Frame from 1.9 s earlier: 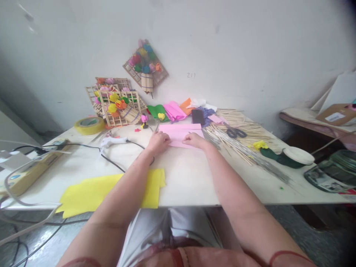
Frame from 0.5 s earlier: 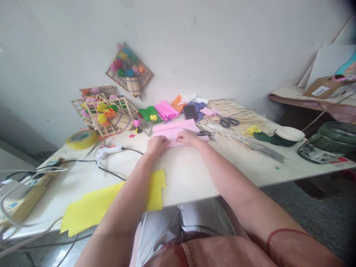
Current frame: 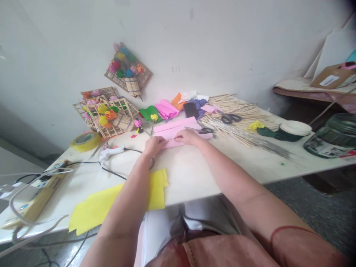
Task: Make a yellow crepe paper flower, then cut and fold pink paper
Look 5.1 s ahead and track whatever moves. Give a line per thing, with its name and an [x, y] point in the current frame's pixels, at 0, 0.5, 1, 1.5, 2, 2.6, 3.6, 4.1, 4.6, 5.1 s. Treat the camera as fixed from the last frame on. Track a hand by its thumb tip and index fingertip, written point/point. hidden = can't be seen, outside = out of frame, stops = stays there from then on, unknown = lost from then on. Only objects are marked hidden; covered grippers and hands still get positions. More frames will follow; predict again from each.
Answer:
right hand: [176, 139]/[175, 140] [173, 140]/[173, 141] [173, 141]/[173, 142] [169, 141]/[170, 143] [169, 139]/[169, 140] [166, 139]/[165, 138] [166, 138]/[163, 137] [166, 140]/[161, 138] [167, 140]/[160, 139] [166, 138]/[163, 138]

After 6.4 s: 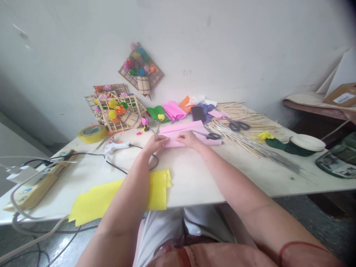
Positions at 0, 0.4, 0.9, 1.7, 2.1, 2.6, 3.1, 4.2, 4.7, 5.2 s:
light pink crepe paper strip: [188, 141] [188, 141] [187, 141] [179, 141] stops
right hand: [175, 140]/[178, 142] [174, 140]/[177, 143] [174, 141]/[173, 142] [181, 140]/[184, 142] [186, 139]/[186, 140] [182, 139]/[180, 138] stops

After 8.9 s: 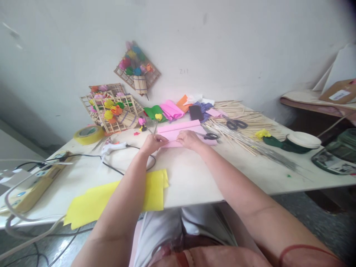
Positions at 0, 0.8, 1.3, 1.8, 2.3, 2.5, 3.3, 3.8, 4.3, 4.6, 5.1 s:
left hand: [167, 142]/[167, 142] [167, 142]/[167, 142] [168, 143]/[167, 142] [167, 143]/[167, 142] [170, 141]/[171, 141] [170, 141]/[169, 140] [166, 140]/[166, 137] [170, 142]/[168, 143] [171, 142]/[170, 142] stops

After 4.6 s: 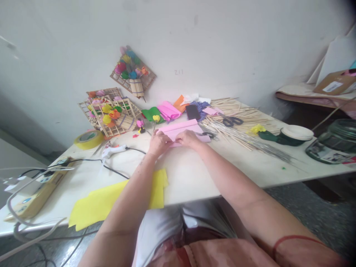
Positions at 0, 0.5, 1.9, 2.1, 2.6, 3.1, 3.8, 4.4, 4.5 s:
left hand: [173, 142]/[172, 143] [170, 141]/[170, 143] [172, 141]/[174, 142] [172, 141]/[174, 143] [172, 141]/[173, 143] [171, 141]/[171, 141] [168, 139]/[168, 140] stops

